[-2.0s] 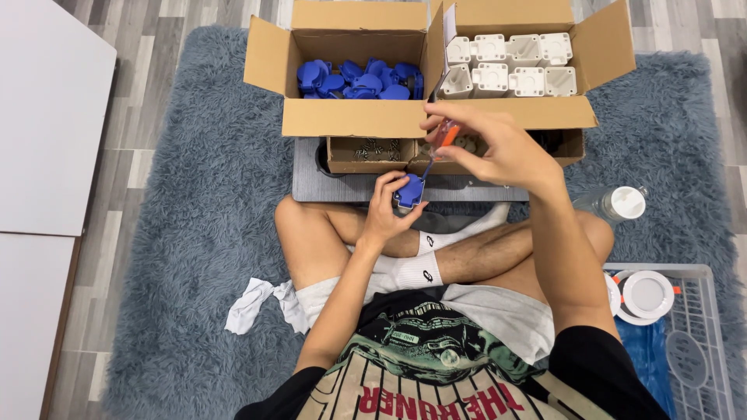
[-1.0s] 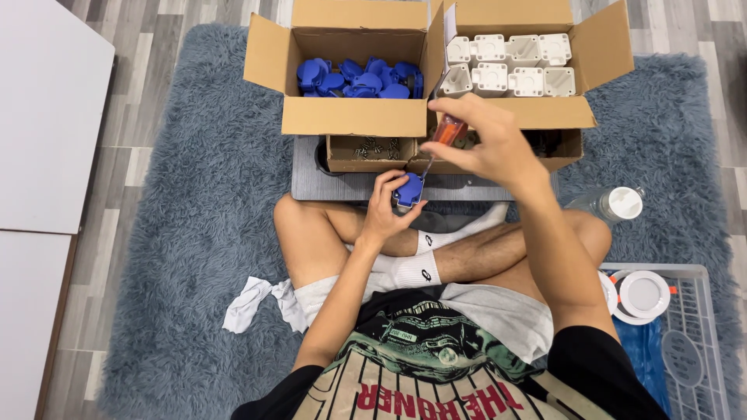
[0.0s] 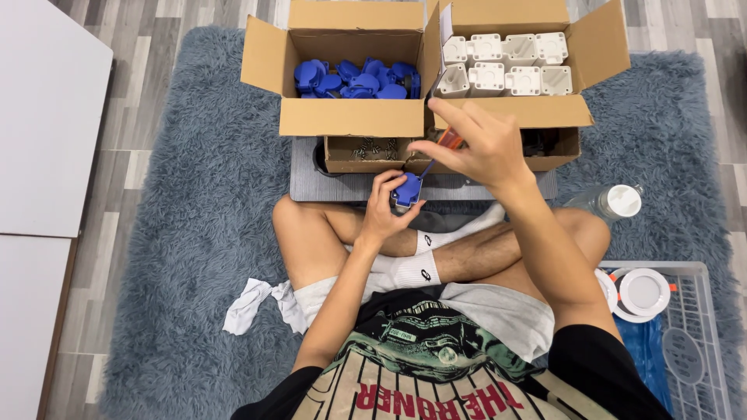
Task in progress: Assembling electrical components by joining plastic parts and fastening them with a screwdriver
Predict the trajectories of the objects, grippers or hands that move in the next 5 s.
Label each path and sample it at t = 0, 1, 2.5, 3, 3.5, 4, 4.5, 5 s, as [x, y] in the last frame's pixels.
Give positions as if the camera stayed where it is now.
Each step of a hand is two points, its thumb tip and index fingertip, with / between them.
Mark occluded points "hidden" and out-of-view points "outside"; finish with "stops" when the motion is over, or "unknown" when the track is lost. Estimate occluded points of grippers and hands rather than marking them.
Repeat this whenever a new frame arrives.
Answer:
orange-handled screwdriver: [441, 149] [444, 150] [440, 149] [437, 146] [458, 143] [423, 152] [434, 149] [454, 153]
left hand: [423, 200]/[405, 176] [422, 201]/[405, 177] [422, 202]/[405, 178] [421, 202]/[403, 177] [421, 209]/[402, 183] [416, 215]/[403, 183] [417, 207]/[402, 182] [411, 202]/[391, 175]
right hand: [416, 145]/[428, 101] [433, 147]/[426, 105] [427, 140]/[435, 104] [434, 145]/[442, 103] [474, 138]/[501, 105] [430, 159]/[444, 141] [443, 156]/[463, 141] [477, 158]/[500, 146]

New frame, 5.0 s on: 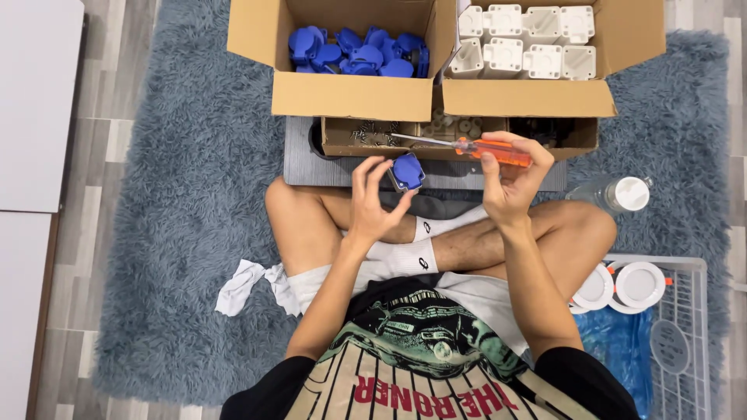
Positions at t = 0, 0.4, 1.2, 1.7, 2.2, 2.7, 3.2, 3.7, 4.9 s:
orange-handled screwdriver: [463, 146] [470, 156] [486, 171] [498, 170] [500, 168] [466, 164] [460, 159] [451, 171] [458, 164]
small metal screw: hidden hidden [384, 166] [397, 179] [430, 189] [424, 185] [424, 189] stops
left hand: [412, 191]/[392, 161] [385, 171]/[366, 144] [380, 173]/[380, 160] [395, 185]/[396, 179] [415, 208]/[406, 172] [420, 200]/[406, 165] [419, 199]/[409, 164] [424, 193]/[407, 161] [425, 192]/[409, 161]
right hand: [488, 153]/[516, 142] [496, 161]/[526, 154] [524, 173]/[556, 164] [536, 171]/[580, 148] [522, 162]/[568, 133] [483, 162]/[503, 125] [446, 155]/[470, 114] [464, 170]/[453, 128] [446, 164]/[456, 128]

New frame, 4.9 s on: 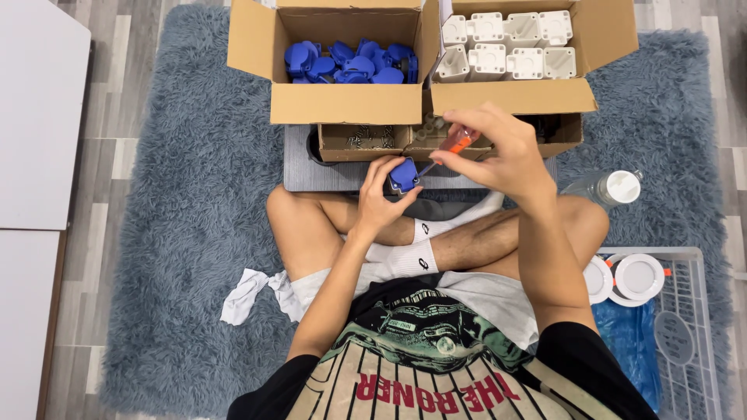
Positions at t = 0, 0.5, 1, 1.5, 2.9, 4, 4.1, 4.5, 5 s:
right hand: [437, 151]/[444, 113] [461, 156]/[443, 106] [426, 144]/[439, 103] [438, 152]/[436, 111] [453, 155]/[429, 109] [429, 143]/[433, 102] [422, 140]/[430, 101] [448, 156]/[427, 118] [425, 147]/[427, 101]

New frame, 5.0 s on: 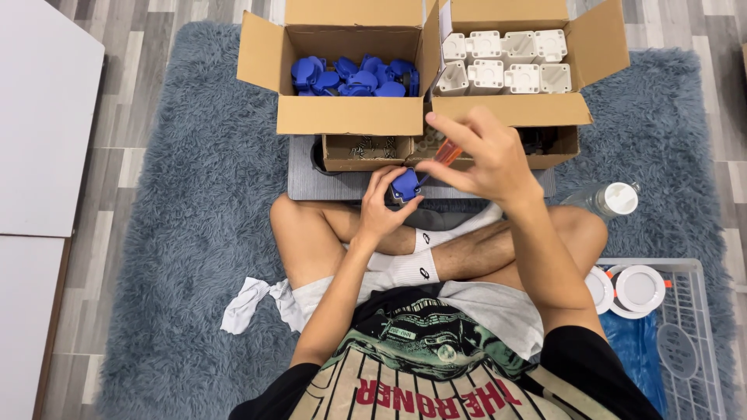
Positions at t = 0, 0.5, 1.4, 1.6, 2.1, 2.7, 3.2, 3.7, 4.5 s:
orange-handled screwdriver: [440, 161] [441, 158] [442, 162] [442, 165] [441, 163] [437, 161] [438, 163] [444, 159] [459, 249]
right hand: [425, 159]/[426, 116] [438, 161]/[433, 123] [428, 162]/[433, 124] [425, 164]/[434, 119] [431, 163]/[433, 129] [434, 165]/[427, 129] [442, 163]/[426, 116] [428, 148]/[442, 111] [459, 245]/[456, 221]

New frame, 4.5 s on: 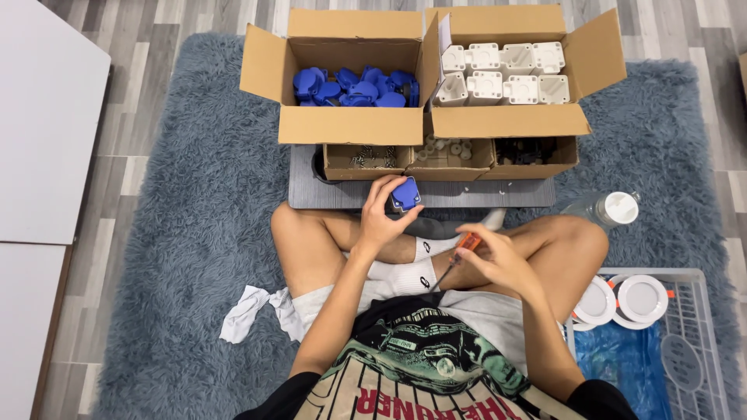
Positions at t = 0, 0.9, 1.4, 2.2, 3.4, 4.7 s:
orange-handled screwdriver: [458, 257] [477, 276] [465, 277] hidden hidden hidden
white socket housing with blue cap: [405, 196] [406, 197] [425, 231] [431, 249] [425, 249] [416, 248]
left hand: [422, 205]/[406, 178] [422, 210]/[406, 180] [437, 253]/[422, 210] [432, 269]/[424, 226] [420, 263]/[420, 230] [416, 263]/[415, 228]
right hand: [458, 253]/[455, 229] [472, 274]/[469, 260] [451, 238]/[448, 214] [423, 271]/[438, 230] [431, 269]/[438, 227] [427, 273]/[432, 227]

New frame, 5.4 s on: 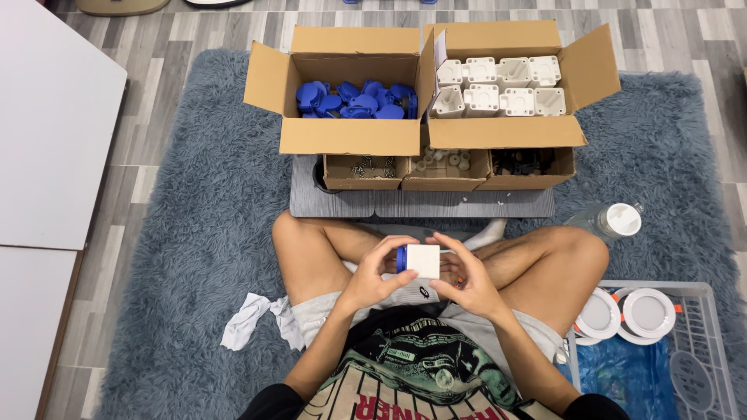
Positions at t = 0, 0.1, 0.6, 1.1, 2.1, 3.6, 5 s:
white socket housing with blue cap: [419, 260] [420, 260] [417, 260] [422, 262] [425, 261] [435, 267] [443, 268]
left hand: [416, 274]/[415, 241] [420, 278]/[417, 243] [420, 278]/[415, 240] [412, 266]/[415, 240] [419, 281]/[415, 244] [411, 265]/[419, 242] [428, 279]/[431, 247]
right hand: [431, 282]/[435, 234] [436, 276]/[436, 233] [426, 284]/[432, 236] [427, 286]/[435, 246] [435, 276]/[437, 237] [427, 293]/[445, 253] [443, 290]/[444, 256]

